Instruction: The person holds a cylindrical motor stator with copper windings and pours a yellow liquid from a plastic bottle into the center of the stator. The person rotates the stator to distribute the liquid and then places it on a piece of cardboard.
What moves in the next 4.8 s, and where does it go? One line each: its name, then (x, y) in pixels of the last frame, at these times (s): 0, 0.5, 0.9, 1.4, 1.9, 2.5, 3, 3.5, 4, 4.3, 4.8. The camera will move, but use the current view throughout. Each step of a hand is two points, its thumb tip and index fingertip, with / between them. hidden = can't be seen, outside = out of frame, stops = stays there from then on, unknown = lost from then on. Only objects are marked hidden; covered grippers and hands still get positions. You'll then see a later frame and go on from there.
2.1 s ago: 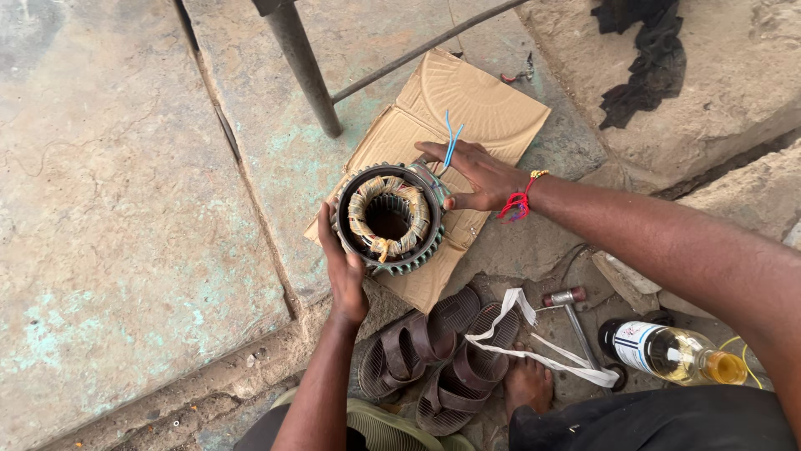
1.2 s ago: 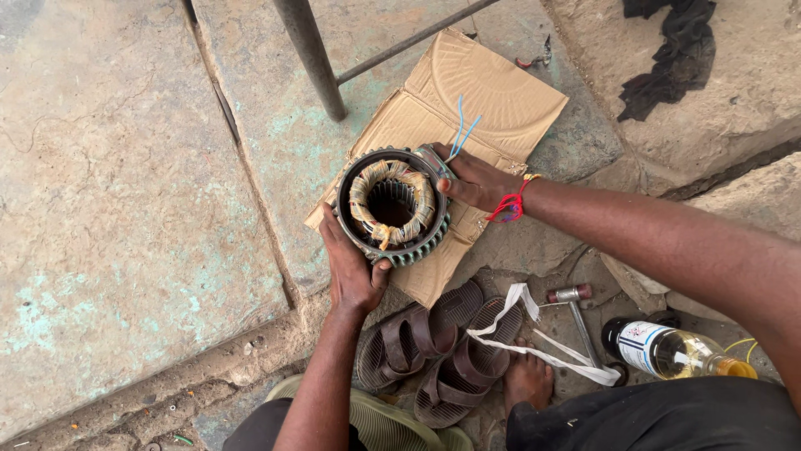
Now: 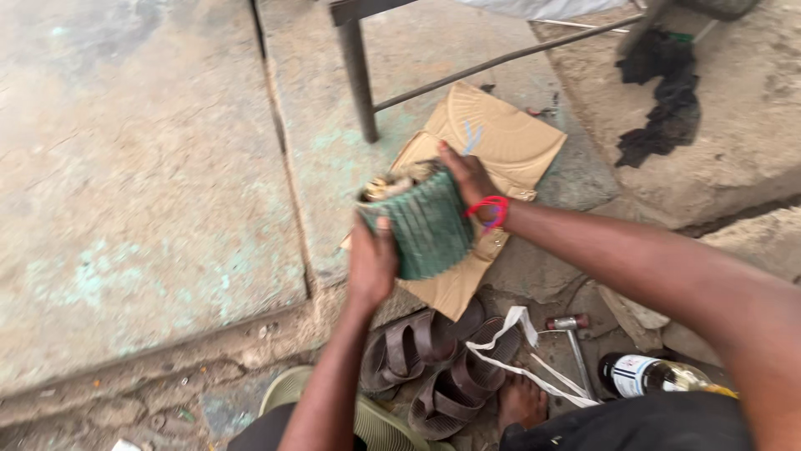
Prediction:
green finned motor stator with windings: (416, 219) (476, 222) (468, 208) (442, 191) (452, 200) (455, 199) (472, 183) stops
left hand: (384, 217)/(362, 201) (438, 219)/(435, 243) (430, 211)/(432, 235) (434, 220)/(389, 176) (440, 244)/(390, 186) (442, 244)/(398, 177) (448, 245)/(407, 180) (447, 246)/(402, 179) stops
right hand: (445, 144)/(433, 165) (469, 147)/(480, 187) (460, 135)/(472, 165) (487, 138)/(466, 141) (504, 160)/(482, 160) (512, 158)/(523, 176) (544, 143)/(544, 165) (545, 139)/(542, 156) (536, 141)/(528, 156) (537, 140)/(529, 155) (549, 137)/(542, 156)

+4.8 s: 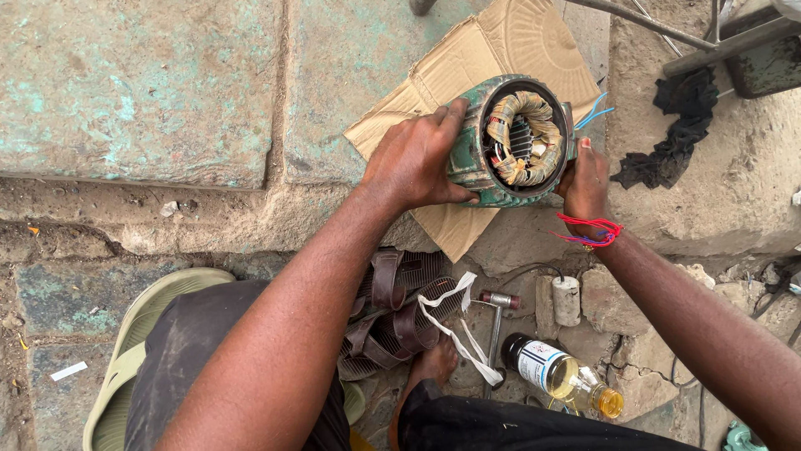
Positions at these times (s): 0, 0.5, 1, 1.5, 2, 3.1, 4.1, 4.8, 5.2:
green finned motor stator with windings: (509, 140) (508, 142) (510, 141) (474, 151) (480, 151) (483, 160) (529, 199) (503, 176) (480, 175)
left hand: (470, 206)/(460, 94) (468, 208)/(457, 99) (468, 205)/(461, 94) (452, 203)/(459, 101) (445, 203)/(457, 105) (447, 210)/(462, 104) (534, 204)/(449, 175) (505, 186)/(462, 214) (450, 170)/(461, 192)
right hand: (588, 139)/(560, 151) (587, 137)/(559, 152) (589, 146)/(559, 159) (535, 153)/(514, 165) (547, 149)/(520, 157) (534, 178)/(508, 131) (577, 123)/(547, 115) (527, 111)/(502, 125) (502, 122)/(486, 131)

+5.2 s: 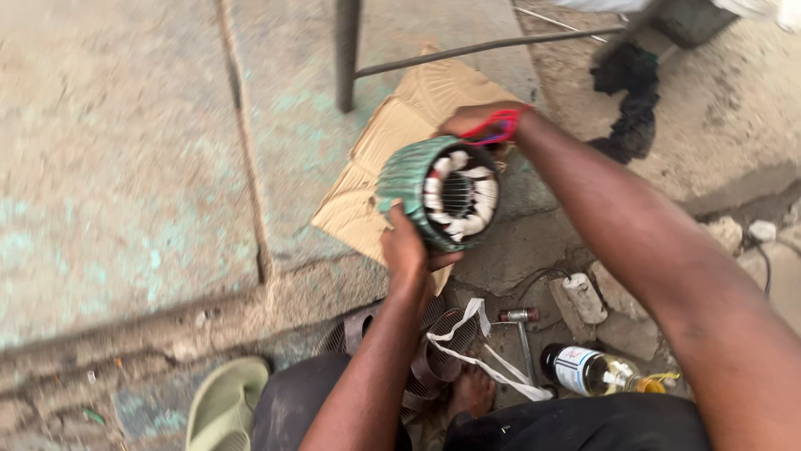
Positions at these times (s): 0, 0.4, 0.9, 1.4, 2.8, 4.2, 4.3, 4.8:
green finned motor stator with windings: (439, 193) (425, 188) (411, 175) (437, 173) (435, 191) (423, 189) stops
labelled plastic bottle of amber liquid: (597, 373) (597, 373) (597, 373) (597, 373) (597, 373) (602, 379) (622, 357) (620, 126)
left hand: (397, 200)/(430, 213) (369, 199)/(409, 208) (355, 180)/(377, 220) (431, 150)/(443, 131) (421, 164)/(441, 156) (349, 177)/(341, 148) (384, 220)/(346, 170) (441, 254)/(353, 169)
right hand: (439, 146)/(439, 157) (415, 137)/(422, 152) (487, 123)/(503, 142) (535, 295)/(524, 297) (527, 418)/(505, 423) (615, 382)/(567, 368) (644, 363)/(578, 342) (672, 122)/(627, 99)

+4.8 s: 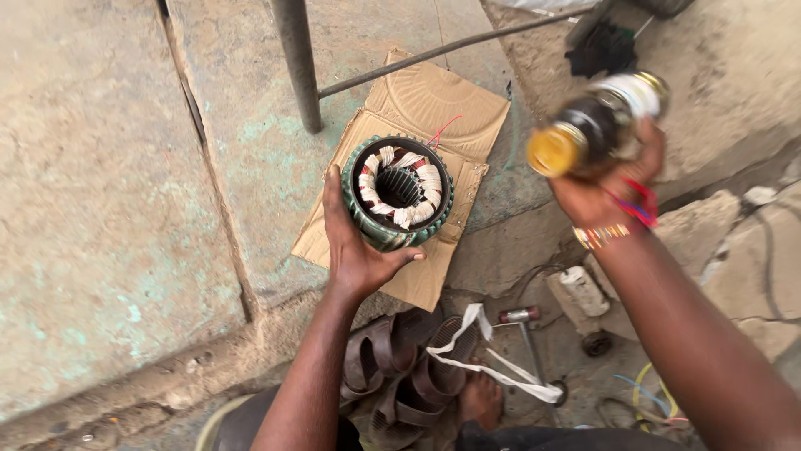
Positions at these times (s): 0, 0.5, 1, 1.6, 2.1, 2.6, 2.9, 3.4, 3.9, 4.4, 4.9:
green finned motor stator with windings: (398, 190) (391, 180) (390, 172) (393, 163) (393, 163) (394, 162) (393, 163) (393, 161) (391, 161) (390, 158) (384, 158)
labelled plastic bottle of amber liquid: (601, 121) (535, 50) (516, 53) (514, 39) (499, 38) (496, 38) (482, 46) (479, 47) (477, 51) (502, 38) (512, 41)
left hand: (426, 257)/(330, 174) (429, 246)/(331, 164) (427, 226)/(331, 153) (429, 211)/(339, 139) (430, 211)/(338, 140) (428, 209)/(338, 139) (429, 208)/(337, 139) (429, 208)/(338, 139) (428, 208)/(335, 136) (425, 206)/(335, 136) (421, 209)/(331, 138)
right hand: (649, 115)/(603, 92) (613, 1)/(558, 12) (557, 12)/(533, 16) (541, 1)/outside outside outside (509, 3)/outside (504, 9)/(496, 4) (503, 13)/(492, 7) outside (543, 3)/outside

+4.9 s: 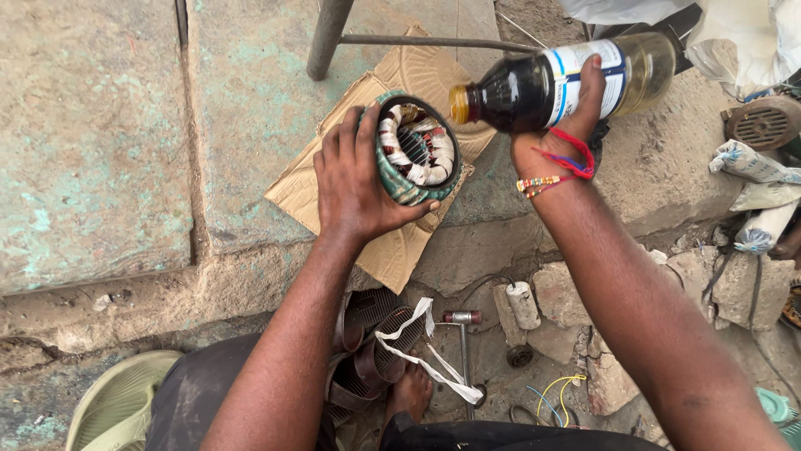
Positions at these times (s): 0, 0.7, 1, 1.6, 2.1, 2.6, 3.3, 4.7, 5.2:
green finned motor stator with windings: (413, 148) (389, 180) (395, 183) (398, 186) (396, 188) (395, 185) (390, 189) (393, 180) (403, 172)
labelled plastic bottle of amber liquid: (567, 83) (494, 126) (511, 130) (525, 121) (529, 111) (529, 112) (539, 113) (575, 123) (580, 119)
left hand: (431, 208)/(372, 109) (373, 223)/(346, 122) (386, 228)/(350, 132) (412, 236)/(341, 165) (410, 245)/(343, 147) (407, 243)/(342, 144) (398, 253)/(341, 142) (404, 236)/(356, 131) (419, 224)/(373, 120)
right hand: (600, 62)/(579, 56) (525, 106)/(513, 104) (534, 112)/(521, 105) (550, 102)/(530, 93) (558, 103)/(532, 86) (559, 100)/(533, 87) (567, 106)/(544, 91) (606, 113)/(584, 97) (613, 117)/(595, 92)

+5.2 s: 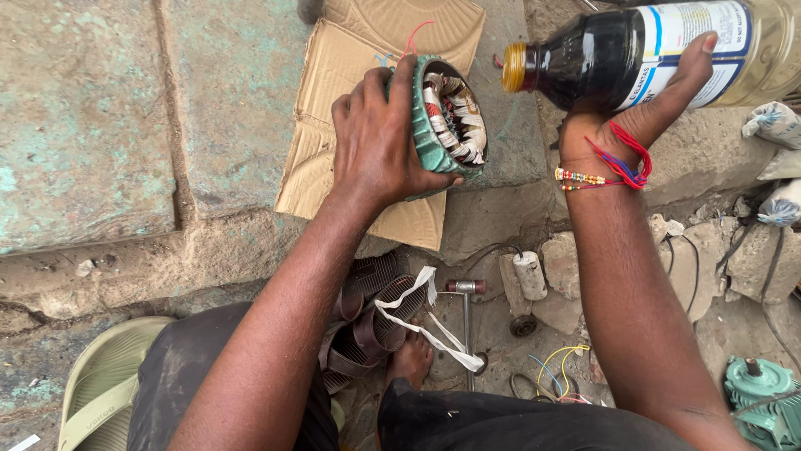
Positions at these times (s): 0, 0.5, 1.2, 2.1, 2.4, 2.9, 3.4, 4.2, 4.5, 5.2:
green finned motor stator with windings: (438, 119) (438, 123) (444, 125) (446, 124) (447, 124) (446, 124) (455, 128) (450, 133) (445, 131) (437, 131)
labelled plastic bottle of amber liquid: (663, 55) (663, 55) (659, 60) (654, 55) (650, 58) (649, 58) (637, 42) (643, 42) (665, 49) (649, 51)
left hand: (451, 182)/(406, 50) (454, 180)/(412, 51) (453, 178)/(415, 52) (455, 178)/(416, 51) (456, 178)/(414, 49) (454, 175)/(415, 49) (456, 176)/(423, 40) (456, 184)/(419, 50) (451, 185)/(413, 50) (435, 190)/(396, 61)
right hand: (713, 53)/(686, 19) (708, 60)/(683, 20) (696, 60)/(671, 23) (689, 59)/(659, 18) (684, 59)/(655, 22) (679, 58)/(649, 27) (654, 45)/(643, 23) (655, 48)/(654, 32) (669, 51)/(670, 31) (677, 50)/(650, 33)

